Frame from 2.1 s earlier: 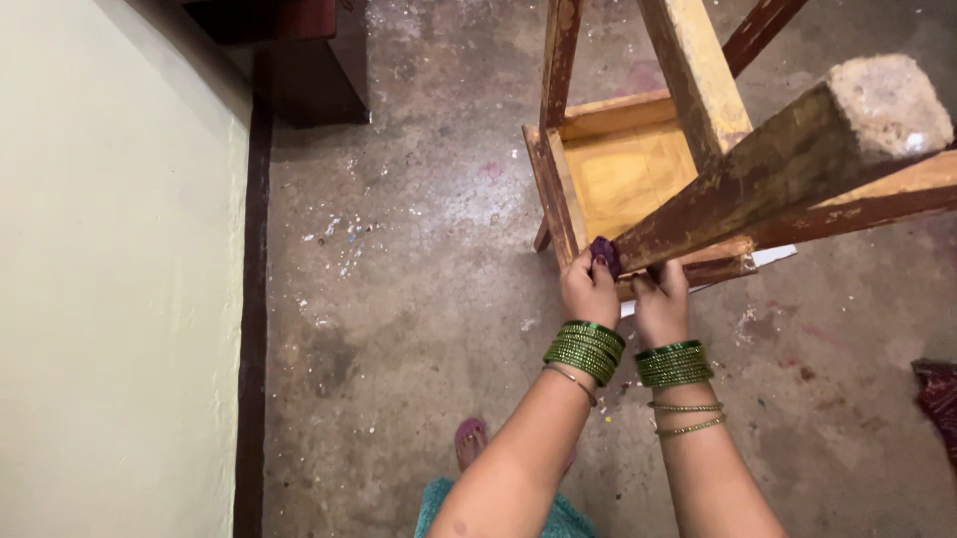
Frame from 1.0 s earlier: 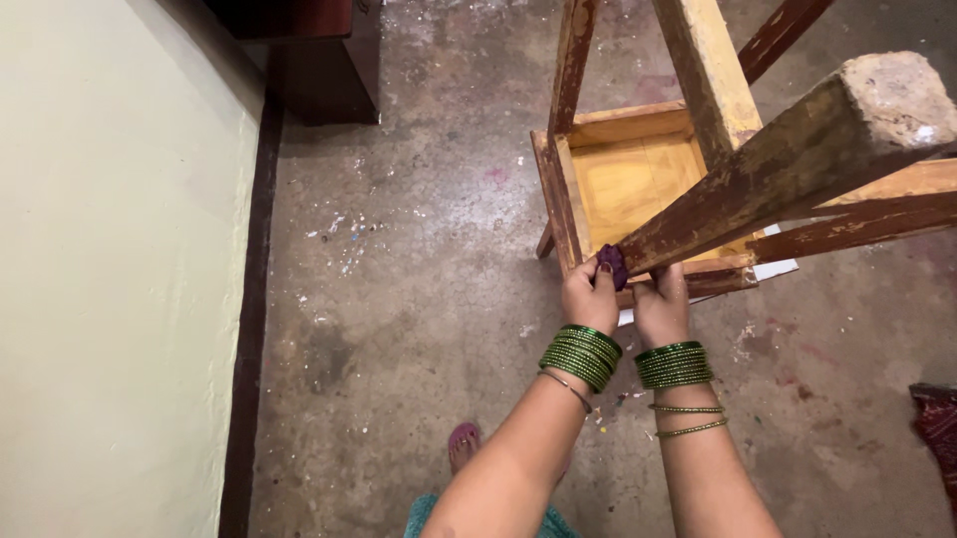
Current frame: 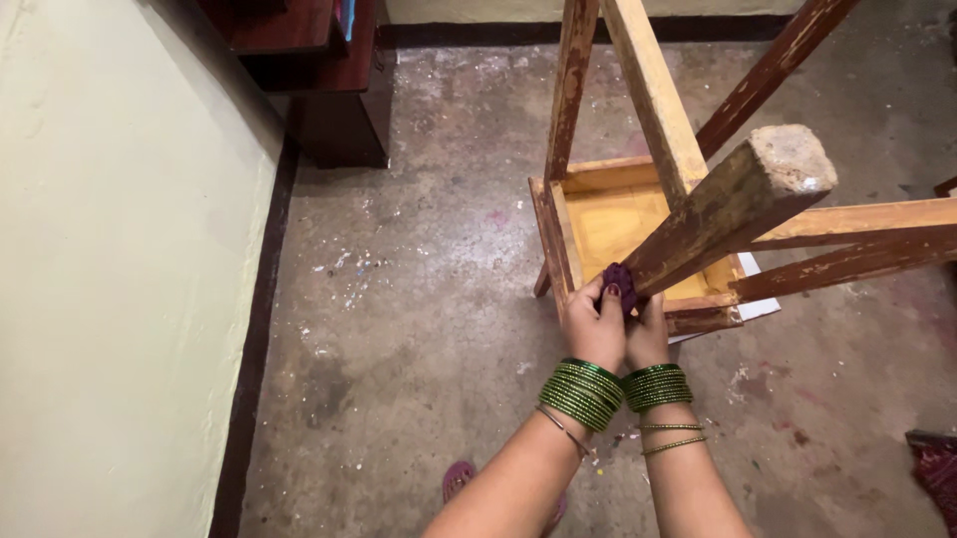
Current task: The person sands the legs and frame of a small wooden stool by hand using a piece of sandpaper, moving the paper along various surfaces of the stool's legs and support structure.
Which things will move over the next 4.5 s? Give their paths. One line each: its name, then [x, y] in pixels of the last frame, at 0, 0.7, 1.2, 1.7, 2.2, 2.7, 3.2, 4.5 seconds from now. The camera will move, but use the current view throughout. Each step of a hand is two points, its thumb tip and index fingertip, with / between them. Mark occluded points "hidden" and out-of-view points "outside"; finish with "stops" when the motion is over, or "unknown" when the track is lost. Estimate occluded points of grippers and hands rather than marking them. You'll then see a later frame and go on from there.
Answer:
folded purple sandpaper: [619, 285] [598, 280] [599, 290] [572, 314] [592, 312] [563, 323] [577, 315] [569, 347]
left hand: [611, 287]/[608, 272] [593, 278]/[594, 267] [591, 290]/[592, 278] [567, 316]/[572, 310] [584, 319]/[585, 304] [555, 326]/[555, 313] [574, 317]/[574, 311] [566, 356]/[569, 343]
right hand: [617, 302]/[635, 275] [627, 312]/[635, 269] [618, 312]/[628, 271] [620, 321]/[633, 277] [623, 320]/[638, 283] [626, 334]/[636, 301] [615, 344]/[625, 316] [618, 353]/[636, 322]

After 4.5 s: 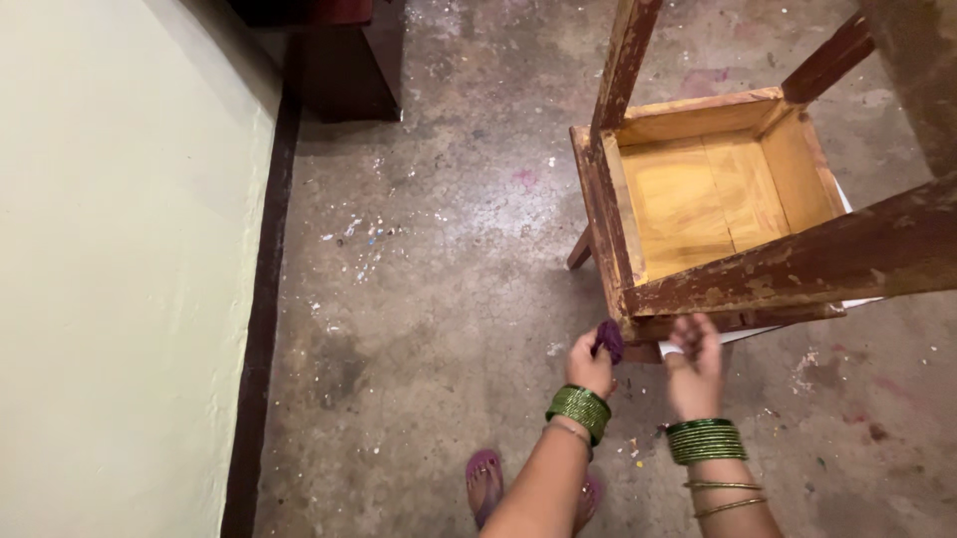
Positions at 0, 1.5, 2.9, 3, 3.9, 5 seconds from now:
folded purple sandpaper: [609, 339] [641, 299] [603, 290] [603, 281] [616, 199] [563, 282]
left hand: [605, 350]/[608, 335] [545, 361]/[545, 346] [493, 312]/[496, 293] [491, 304]/[493, 287] [506, 123]/[507, 114] [567, 121]/[591, 90]
right hand: [671, 352]/[694, 315] [649, 303]/[644, 284] [623, 280]/[611, 265] [623, 264]/[602, 258] [624, 192]/[626, 183] [566, 272]/[587, 283]

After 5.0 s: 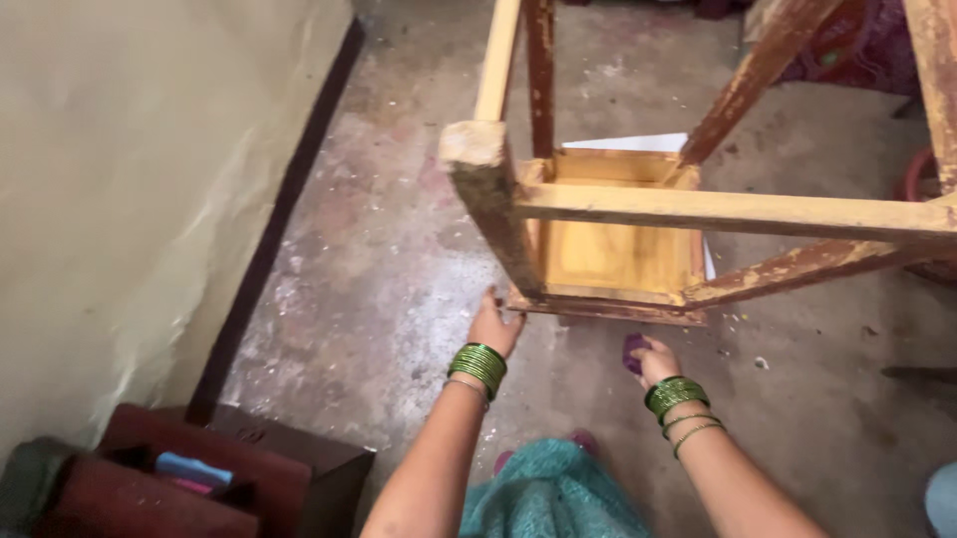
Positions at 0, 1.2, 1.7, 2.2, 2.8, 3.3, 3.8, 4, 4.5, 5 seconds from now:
folded purple sandpaper: [634, 353] hidden hidden [628, 296] hidden hidden [636, 305] [648, 316] [659, 326] [600, 327]
left hand: [523, 316]/[489, 285] [537, 278]/[512, 262] [534, 276]/[510, 258] [532, 278]/[508, 259] [526, 276]/[503, 259] [533, 276]/[510, 259] [533, 283]/[513, 266] [532, 282]/[512, 266] stops
right hand: [630, 348]/[634, 331] [566, 320]/[560, 289] [556, 305]/[545, 283] [639, 311]/[632, 286] [576, 318]/[570, 283] [558, 304]/[546, 283] [648, 322]/[636, 295] [658, 337]/[647, 307] [667, 315]/[675, 311] [600, 302]/[613, 313]

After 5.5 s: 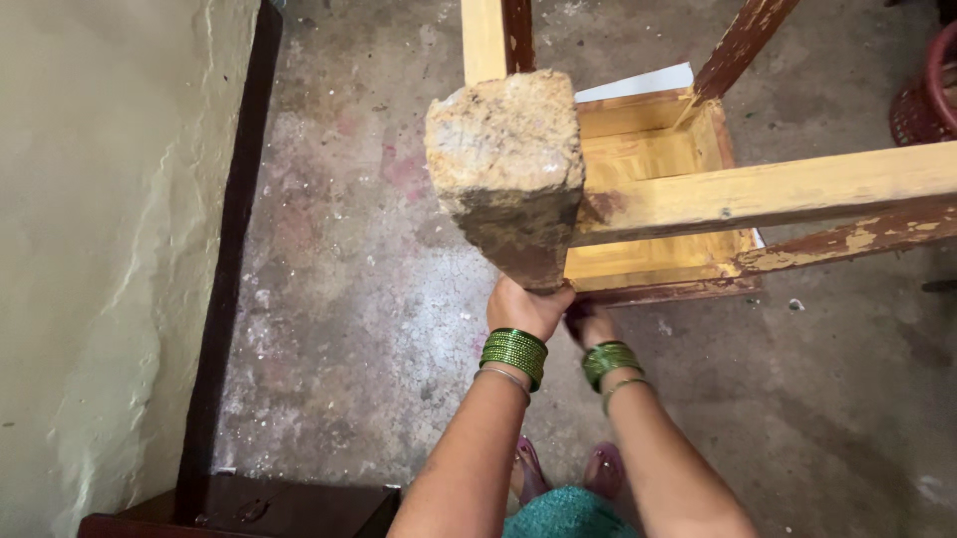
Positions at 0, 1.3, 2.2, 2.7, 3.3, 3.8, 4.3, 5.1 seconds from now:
folded purple sandpaper: [576, 315] [670, 308] [615, 300] [584, 303] [713, 289] [771, 280] [675, 289] [573, 305]
right hand: [594, 293]/[580, 287] [671, 305]/[679, 285] [616, 300]/[623, 293] [584, 314]/[587, 299] [710, 296]/[710, 284] [765, 295]/[766, 269] [676, 290]/[683, 284] [578, 320]/[561, 302]

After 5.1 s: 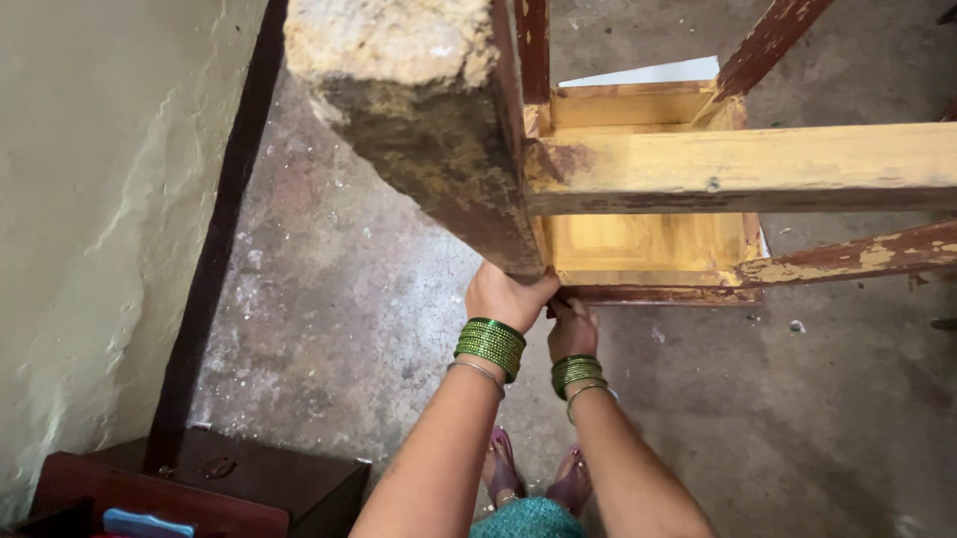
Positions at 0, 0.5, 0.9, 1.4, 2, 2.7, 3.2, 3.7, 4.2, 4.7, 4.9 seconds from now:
folded purple sandpaper: [559, 305] [705, 302] [650, 299] [564, 305] [655, 298] [703, 293] [640, 284] [598, 282] [559, 279] [565, 270] [566, 266]
left hand: [558, 271]/[528, 250] [557, 273]/[527, 251] [556, 276]/[528, 252] [556, 277]/[528, 254] [553, 277]/[526, 254] [558, 280]/[530, 256] [559, 283]/[532, 258] [562, 284]/[536, 263] [565, 295]/[538, 266] [530, 293]/[486, 230] [522, 289]/[484, 207]
right hand: [563, 321]/[548, 300] [725, 303]/[723, 292] [665, 288]/[665, 282] [559, 312]/[577, 293] [650, 290]/[672, 288] [715, 291]/[715, 283] [639, 281]/[646, 281] [560, 285]/[560, 277] [564, 280]/[557, 262] [570, 267]/[568, 243] [569, 263]/[569, 241]

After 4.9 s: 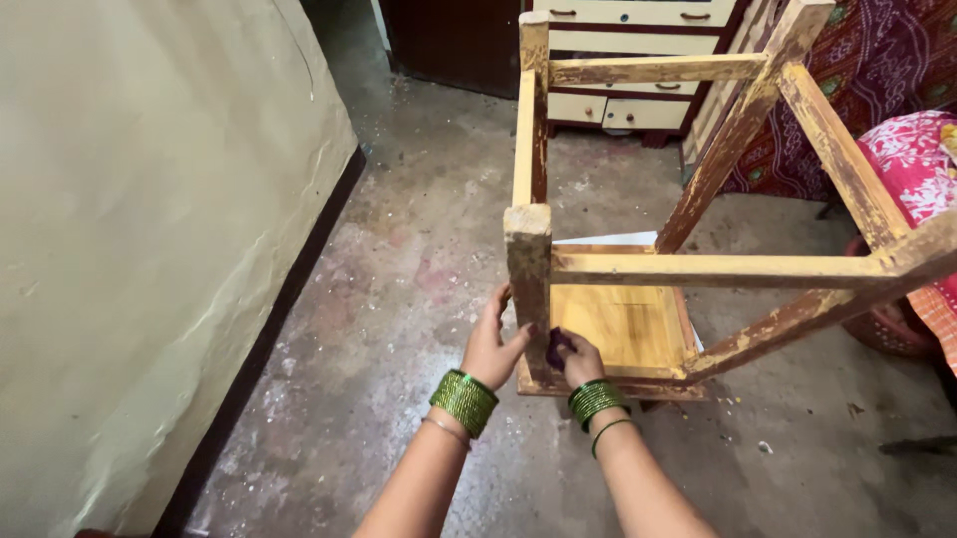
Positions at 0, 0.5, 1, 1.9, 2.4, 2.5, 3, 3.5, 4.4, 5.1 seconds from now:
folded purple sandpaper: [558, 348] [556, 314] [570, 304] [575, 306] [552, 308] [551, 311] [569, 304] [550, 308] [548, 302] [558, 309]
left hand: [531, 329]/[508, 284] [519, 306]/[504, 293] [546, 290]/[523, 261] [541, 288]/[518, 260] [535, 288]/[507, 258] stops
right hand: [560, 345]/[558, 331] [558, 310]/[553, 291] [573, 296]/[565, 288] [578, 304]/[581, 285] [555, 315]/[558, 286] [552, 320]/[555, 292] [563, 304]/[572, 280] [554, 317]/[553, 286] [553, 302]/[552, 281] [560, 314]/[557, 289]

